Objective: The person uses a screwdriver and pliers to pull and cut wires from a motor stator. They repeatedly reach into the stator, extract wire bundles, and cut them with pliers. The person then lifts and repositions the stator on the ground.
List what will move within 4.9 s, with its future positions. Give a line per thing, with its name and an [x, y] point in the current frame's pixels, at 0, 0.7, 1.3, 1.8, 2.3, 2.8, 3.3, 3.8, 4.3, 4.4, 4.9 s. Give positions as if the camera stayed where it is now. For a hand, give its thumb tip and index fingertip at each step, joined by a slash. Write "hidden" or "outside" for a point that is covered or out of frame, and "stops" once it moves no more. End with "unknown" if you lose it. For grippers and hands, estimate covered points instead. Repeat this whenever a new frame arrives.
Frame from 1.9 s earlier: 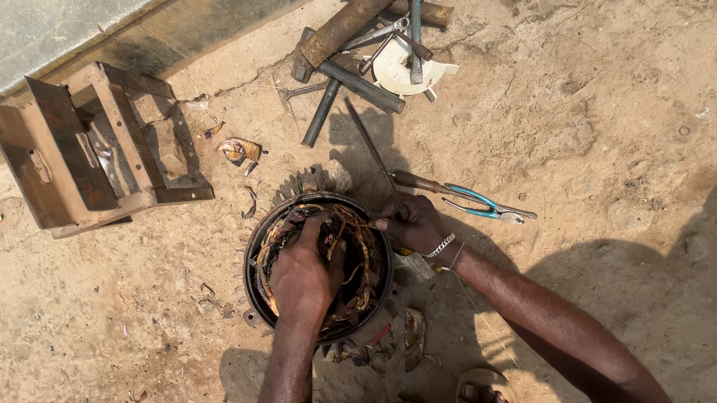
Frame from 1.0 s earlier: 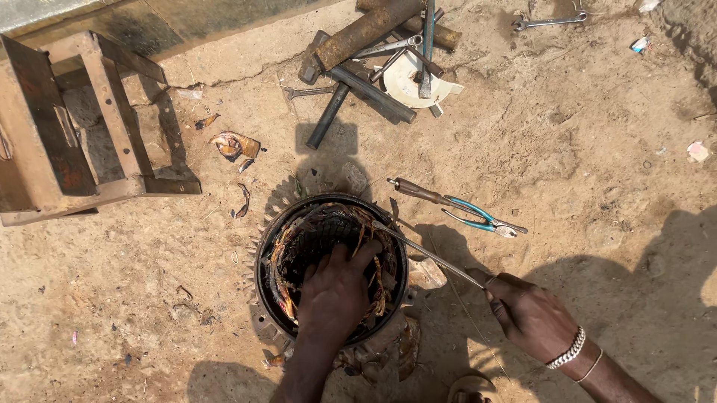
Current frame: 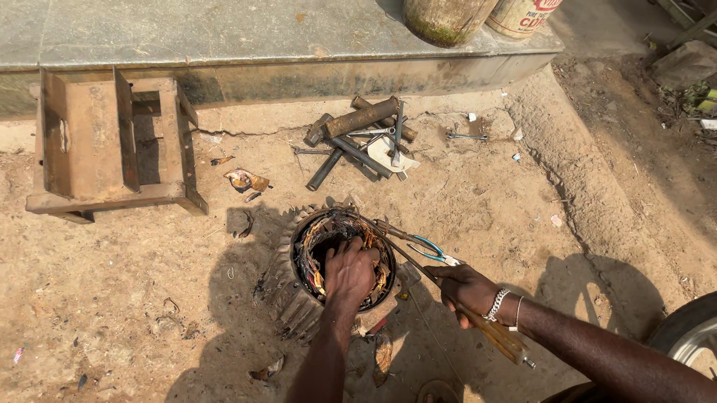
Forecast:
long screwdriver with amber handle: [432, 278] [439, 265] [403, 321] [430, 269] [430, 267] [398, 266] [403, 290] [397, 303] [429, 254] [408, 283] [341, 310]
motor stator with copper windings: [336, 269] [336, 269] [336, 269] [336, 269] [336, 269] [336, 269] [336, 269] [335, 271] [304, 268] [305, 262] [308, 269]
left hand: [364, 260]/[374, 256] [367, 258]/[377, 253] [371, 254]/[381, 245] [373, 248]/[379, 241] [371, 244]/[378, 237] [371, 246]/[378, 236] [368, 242]/[377, 235] [363, 262]/[373, 253] [300, 244]/[274, 215] [244, 240]/[231, 218] [291, 273]/[248, 248]
right hand: [444, 281]/[425, 266] [447, 267]/[428, 256] [397, 339]/[398, 321] [433, 276]/[418, 259] [432, 267]/[414, 254] [398, 297]/[407, 257] [399, 332]/[397, 313] [416, 302]/[412, 309] [444, 296]/[437, 282] [433, 322]/[424, 282] [370, 343]/[356, 312]

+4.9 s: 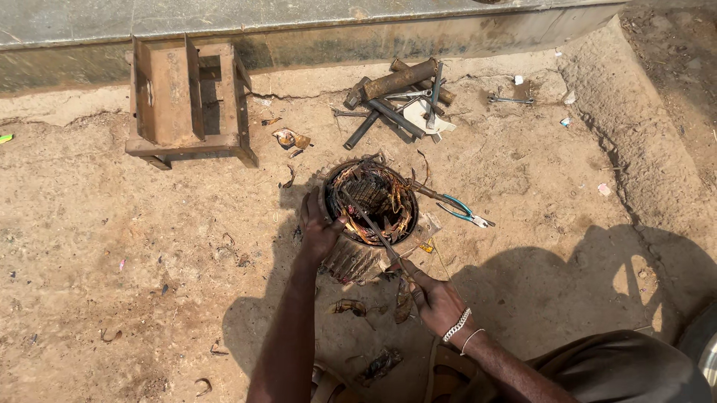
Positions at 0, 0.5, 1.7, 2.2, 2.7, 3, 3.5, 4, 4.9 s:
long screwdriver with amber handle: [393, 255] [396, 257] [407, 251] [400, 246] [390, 250] [388, 271] [415, 281] [381, 258] [395, 252]
left hand: [349, 218]/[315, 188] [338, 220]/[310, 188] [330, 221]/[299, 192] [328, 219]/[300, 190] [329, 215]/[294, 186] [335, 212]/[300, 181] [347, 196]/[325, 181] [357, 203]/[331, 197] [344, 204]/[336, 191]
right hand: [416, 290]/[407, 260] [421, 290]/[414, 270] [434, 276]/[420, 253] [426, 276]/[413, 254] [408, 280]/[417, 265] [381, 282]/[386, 282] [423, 310]/[423, 297] [380, 270]/[386, 276] [404, 277]/[406, 268]

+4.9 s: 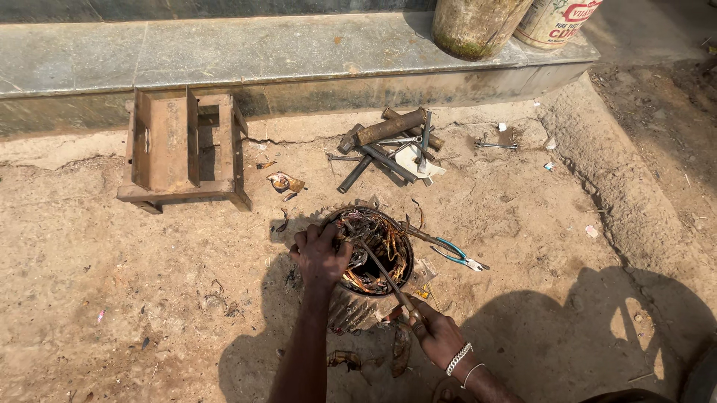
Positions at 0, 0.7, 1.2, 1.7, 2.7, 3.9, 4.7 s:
long screwdriver with amber handle: [399, 293] [398, 278] [391, 281] [396, 291] [395, 276] [402, 300] [381, 293]
motor stator with copper windings: [363, 263] [364, 256] [368, 254] [362, 251] [363, 250] [351, 231] [333, 244]
left hand: [344, 245]/[335, 232] [350, 237]/[336, 228] [352, 233]/[341, 222] [354, 241]/[345, 233] [363, 236]/[350, 223] [319, 231]/[301, 249] [297, 243]/[294, 254]
right hand: [410, 319]/[411, 310] [406, 299]/[409, 291] [391, 312]/[390, 315] [403, 309]/[396, 309] [394, 300]/[396, 313] [433, 349]/[421, 312] [412, 317]/[415, 321]

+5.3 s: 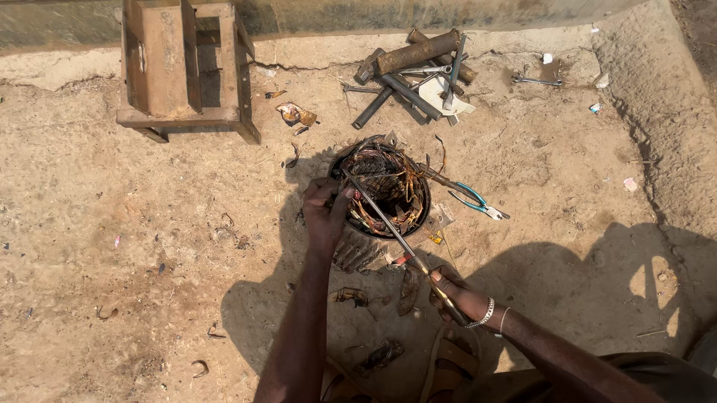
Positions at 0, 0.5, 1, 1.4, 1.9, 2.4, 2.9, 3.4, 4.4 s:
long screwdriver with amber handle: [408, 247] [457, 299] [488, 279] [547, 247] [544, 221] [481, 236] [483, 195] [526, 209] [526, 209]
teal-handled cutting pliers: [477, 201] [477, 201] [477, 201] [477, 201] [477, 201] [477, 201] [477, 201] [495, 143] outside
motor stator with copper windings: [375, 200] [372, 200] [367, 196] [365, 192] [363, 186] [369, 197] [384, 207] [392, 200] [416, 194]
left hand: [352, 191]/[347, 192] [364, 185]/[350, 182] [358, 204]/[364, 201] [371, 160]/[368, 162] [356, 217]/[369, 206] [391, 265]/[392, 238] [407, 250]/[414, 237] [416, 222]/[415, 210] [538, 202]/[528, 196]
right hand: [438, 275]/[433, 288] [500, 362]/[494, 331] [523, 328]/[513, 305] [580, 299]/[582, 268] [582, 238]/[559, 222] [511, 278]/[498, 277] [455, 230]/[448, 212] [445, 228]/[436, 213] [514, 245]/[508, 235]

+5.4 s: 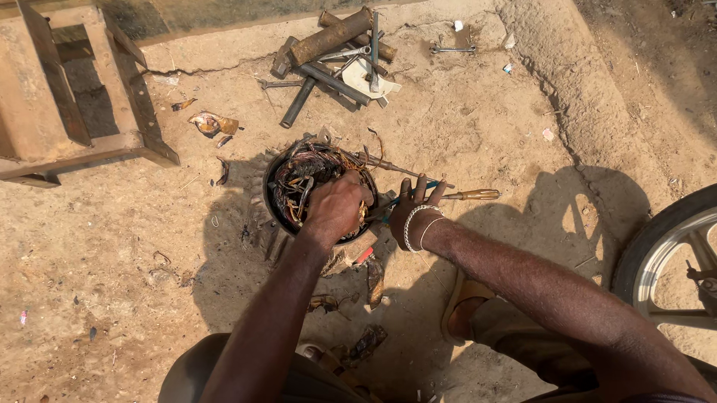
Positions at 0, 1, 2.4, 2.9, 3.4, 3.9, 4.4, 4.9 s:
teal-handled cutting pliers: [401, 201] [407, 213] [372, 211] [370, 223] [394, 221] [370, 213] [364, 237] [386, 232]
motor stator with copper windings: [317, 201] [317, 201] [317, 201] [317, 201] [317, 201] [317, 201] [288, 209] [288, 210]
left hand: [346, 212]/[365, 201] [352, 213]/[347, 210] [329, 219]/[335, 186] [319, 222]/[339, 194] [317, 215]/[333, 218] [323, 226]/[347, 207] [324, 233]/[341, 220] [298, 241]/[314, 229]
right hand: [413, 239]/[400, 212] [409, 229]/[408, 219] [384, 233]/[374, 211] [385, 225]/[373, 203] [404, 247]/[403, 244] [390, 239]/[371, 217] [383, 234]/[379, 222] [391, 257]/[393, 257]

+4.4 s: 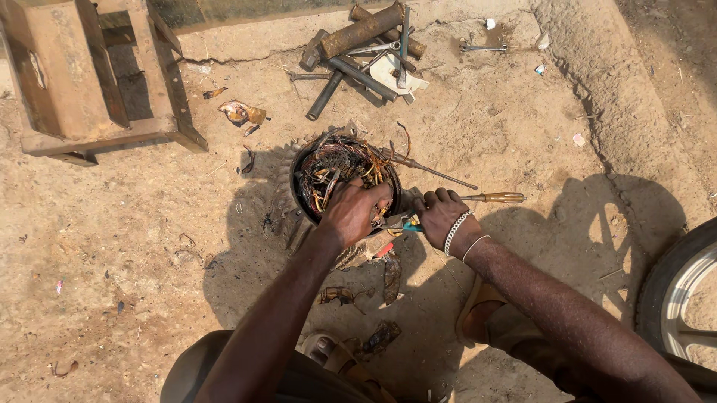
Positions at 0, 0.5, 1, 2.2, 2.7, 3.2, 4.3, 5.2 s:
teal-handled cutting pliers: [410, 224] [434, 223] [410, 234] [420, 232] [431, 251] [394, 248] [407, 244] [404, 243]
motor stator with copper windings: [342, 195] [343, 198] [351, 199] [349, 187] [338, 202] [322, 206] [321, 212] [338, 211]
left hand: [364, 212]/[383, 201] [339, 219]/[355, 208] [361, 226]/[357, 225] [362, 211]/[372, 207] [362, 230]/[388, 230] [372, 219]/[377, 224] [366, 238]/[393, 228] [343, 225]/[378, 223]
right hand: [424, 219]/[421, 205] [430, 242]/[433, 243] [420, 253]/[416, 231] [441, 230]/[445, 214] [435, 272]/[422, 266] [412, 275]/[409, 249] [420, 252]/[433, 244] [421, 266]/[406, 238]

